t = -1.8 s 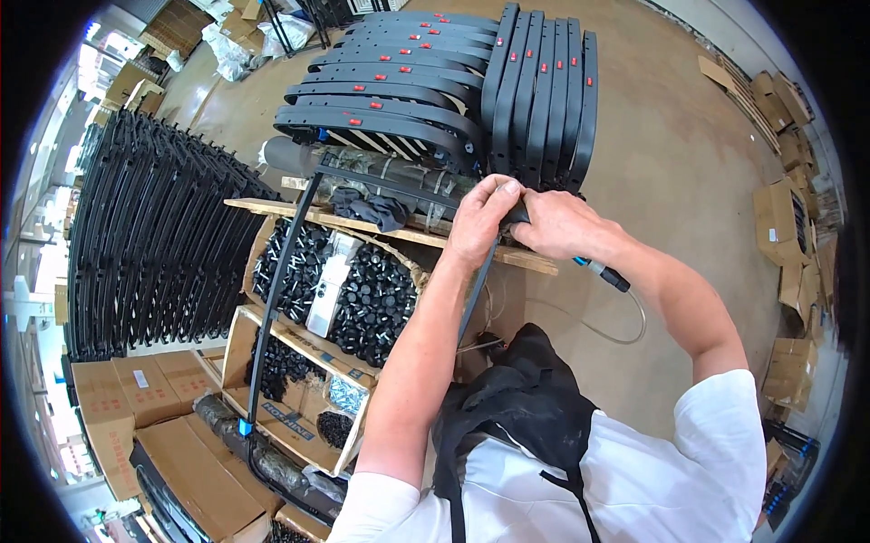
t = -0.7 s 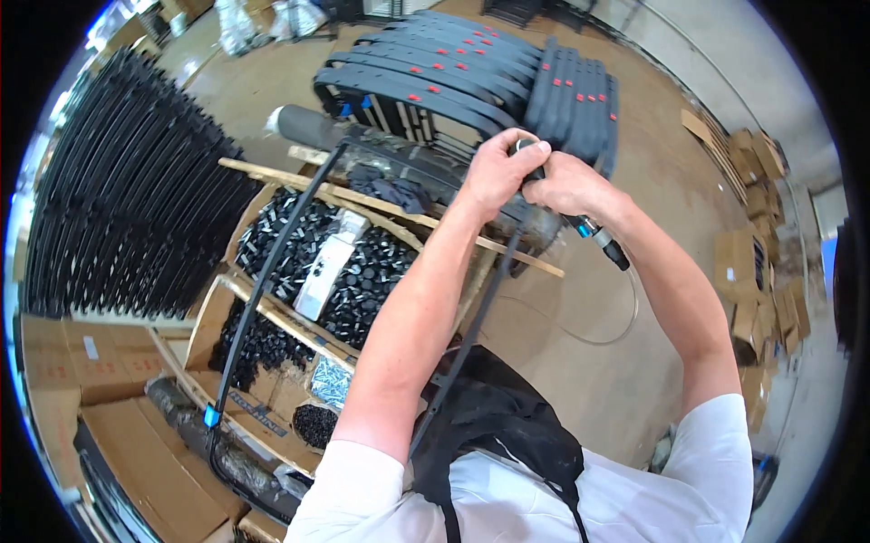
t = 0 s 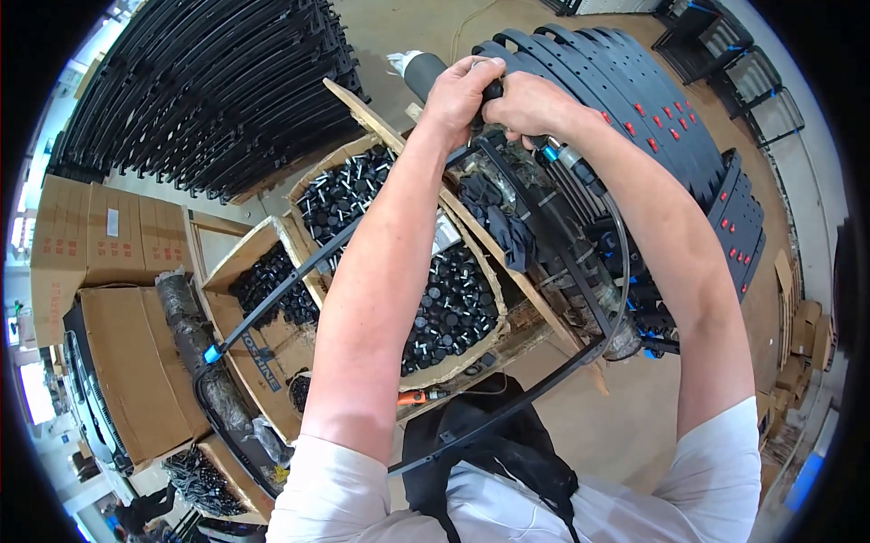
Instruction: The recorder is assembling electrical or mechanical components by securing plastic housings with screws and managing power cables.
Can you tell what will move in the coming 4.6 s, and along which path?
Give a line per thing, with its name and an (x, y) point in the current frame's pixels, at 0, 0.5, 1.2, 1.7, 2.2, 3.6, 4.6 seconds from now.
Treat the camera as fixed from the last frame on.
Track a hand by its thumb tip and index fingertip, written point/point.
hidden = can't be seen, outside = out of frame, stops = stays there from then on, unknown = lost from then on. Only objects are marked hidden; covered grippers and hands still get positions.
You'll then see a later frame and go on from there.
black pneumatic drill with air hose: (489, 90) (490, 97) (436, 105) (256, 248) (269, 246) (419, 461) (428, 481)
left hand: (499, 62)/(504, 69) (496, 71)/(499, 75) (434, 82)/(441, 83) (246, 227)/(256, 223) (256, 230)/(264, 222) (419, 466)/(427, 452) (434, 476)/(439, 467)
right hand: (493, 117)/(513, 129) (492, 129)/(509, 144) (441, 149)/(461, 149) (275, 277)/(300, 278) (283, 271)/(312, 271) (430, 483)/(463, 479) (443, 492)/(465, 491)

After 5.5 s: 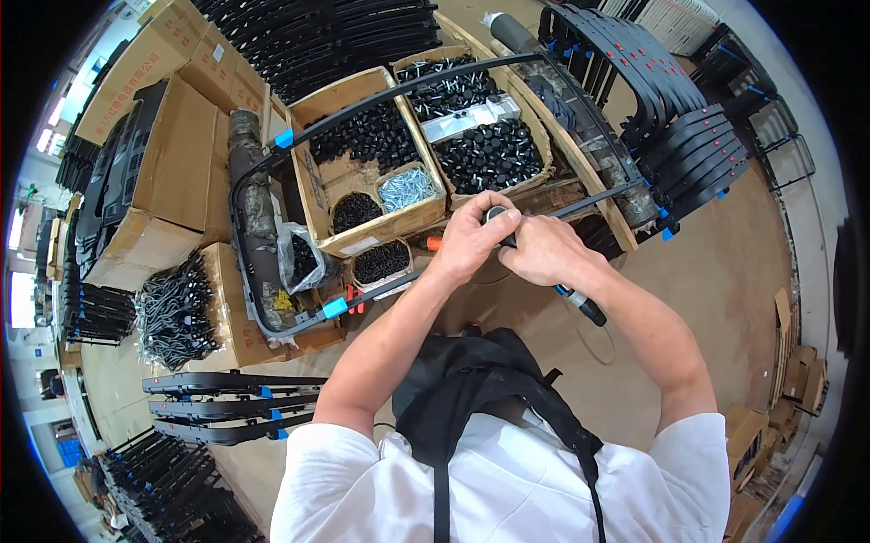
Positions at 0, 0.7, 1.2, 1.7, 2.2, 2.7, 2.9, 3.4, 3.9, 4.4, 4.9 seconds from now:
black pneumatic drill with air hose: (504, 229) (516, 224) (372, 182) (314, 208) (317, 203) (313, 198) (311, 197) (310, 201) (324, 201) (327, 196) (328, 193)
left hand: (515, 214)/(514, 216) (526, 212)/(524, 213) (351, 159)/(370, 170) (301, 189)/(310, 205) (304, 184)/(308, 201) (304, 180)/(302, 198) (303, 179)/(298, 196) (305, 182)/(296, 201) (318, 183)/(308, 198) (321, 176)/(311, 194) (322, 173)/(308, 189)
right hand: (514, 256)/(530, 257) (516, 253)/(519, 241) (385, 201)/(375, 161) (327, 220)/(314, 190) (331, 217)/(320, 184) (323, 213)/(315, 177) (323, 214)/(316, 191) (322, 219)/(316, 197) (338, 215)/(333, 192) (343, 210)/(341, 185) (341, 208)/(332, 173)

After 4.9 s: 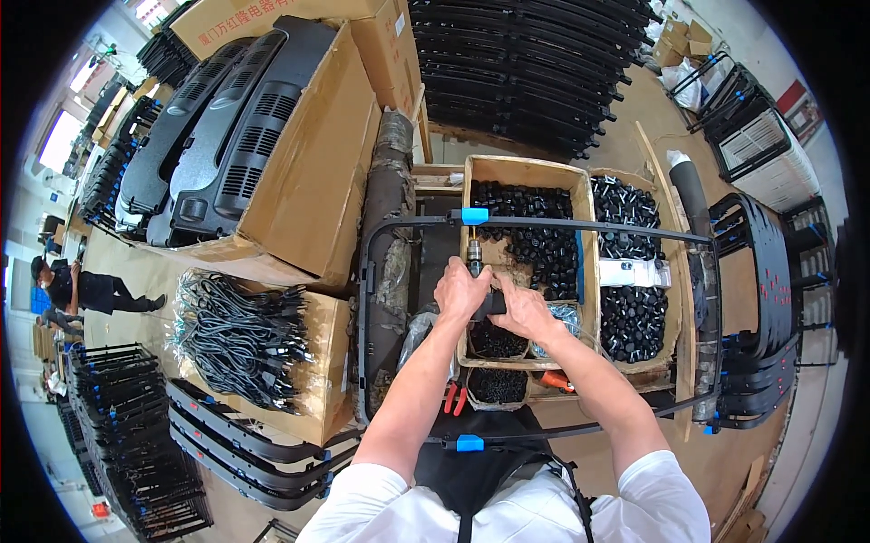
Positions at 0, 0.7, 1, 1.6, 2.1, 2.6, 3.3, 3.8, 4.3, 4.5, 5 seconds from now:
black pneumatic drill with air hose: (485, 293) (487, 296) (490, 298) (494, 426) (458, 476) (456, 470) (454, 463) (452, 463) (451, 469) (457, 474) (469, 465)
right hand: (494, 319)/(500, 274) (495, 318)/(496, 292) (497, 322)/(498, 295) (505, 464)/(504, 437) (470, 502)/(469, 477) (465, 495)/(469, 470) (463, 490)/(469, 456) (461, 489)/(462, 472) (460, 493)/(461, 477) (469, 499)/(472, 483) (479, 491)/(487, 464)

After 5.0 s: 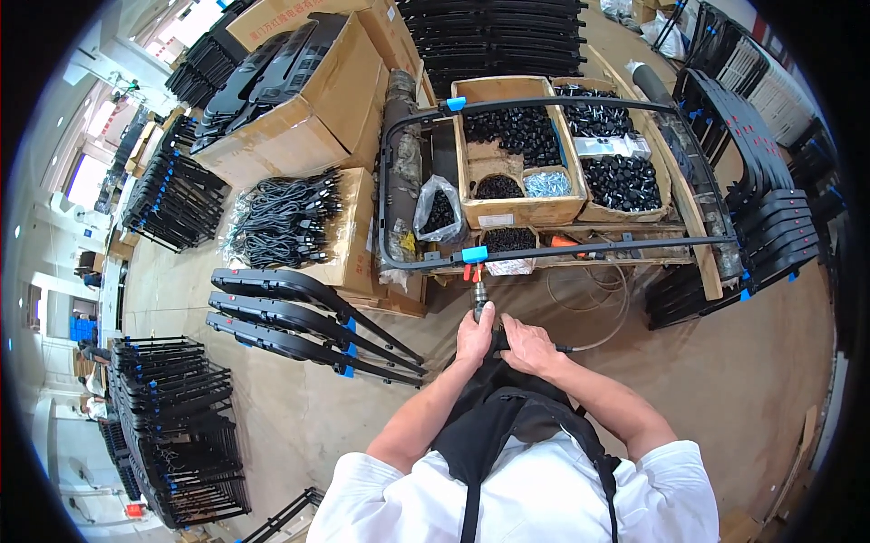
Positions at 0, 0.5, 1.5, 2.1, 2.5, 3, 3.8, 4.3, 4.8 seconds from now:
black pneumatic drill with air hose: (492, 331) (493, 325) (486, 335) (642, 276) (655, 255) (656, 248) stops
black threaded foot knob: hidden hidden hidden hidden hidden (634, 130) (658, 105) (665, 107) (665, 112)
black threaded foot knob: hidden hidden hidden hidden hidden hidden (655, 202) (721, 243) (727, 253)
left hand: (489, 304)/(486, 320) (490, 298)/(484, 312) (492, 319)/(488, 331) (598, 214)/(596, 212) (580, 211)/(580, 203) (634, 125)/(632, 131) (663, 107)/(661, 101) (665, 108)/(667, 103) (667, 111)/(671, 112)
right hand: (504, 354)/(507, 317) (505, 349)/(508, 302) (510, 357)/(503, 339) (635, 304)/(647, 283) (651, 280)/(660, 260) (587, 210)/(585, 214) (657, 203)/(653, 205) (717, 248)/(719, 241) (725, 259)/(726, 248)

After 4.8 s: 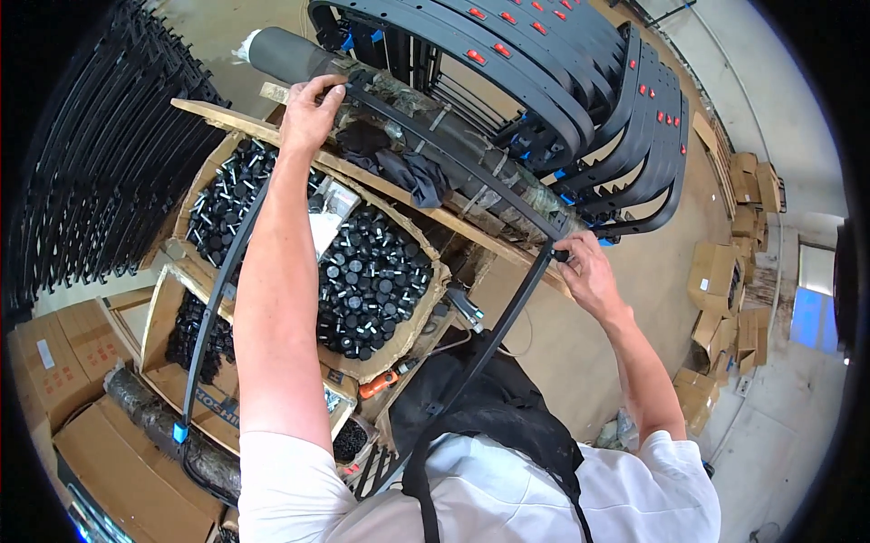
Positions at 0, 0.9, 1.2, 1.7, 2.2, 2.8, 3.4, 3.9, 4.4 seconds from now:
left hand: (331, 89)/(337, 79) (330, 85)/(330, 72) (331, 85)/(332, 74) (328, 87)/(329, 75) (349, 95)/(308, 59) (352, 88)/(307, 55) (345, 90)/(317, 89) (299, 224)/(295, 216) (275, 255)/(287, 250)
right hand: (563, 266)/(558, 247) (554, 259)/(575, 245) (567, 274)/(583, 251) (576, 265)/(576, 254) (551, 251)/(569, 249) (553, 250)/(571, 252) (549, 247)/(566, 243) (439, 250)/(447, 239) (310, 194)/(312, 186)

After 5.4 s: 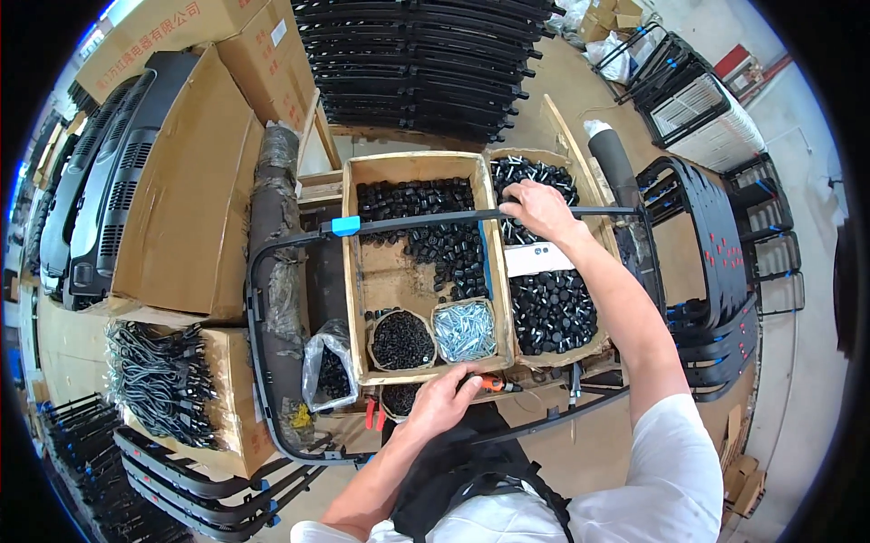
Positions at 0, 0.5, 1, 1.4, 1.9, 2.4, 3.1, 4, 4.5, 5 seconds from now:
black threaded foot knob: (465, 380) (458, 402) (520, 429) hidden hidden hidden hidden hidden hidden hidden
left hand: (479, 381)/(477, 369) (468, 412)/(465, 396) (524, 437)/(520, 420) (534, 444)/(541, 428) (532, 437)/(540, 422) (544, 434)/(543, 425) (541, 438)/(550, 420) (543, 440)/(545, 414) stops
right hand: (506, 206)/(507, 196) (504, 200)/(522, 204) (490, 191)/(497, 186) (498, 207)/(498, 199) (499, 200)/(503, 199) (489, 197)/(510, 195) (496, 195)/(507, 179) (540, 210)/(538, 199) (528, 199)/(530, 196) (524, 196)/(523, 192)

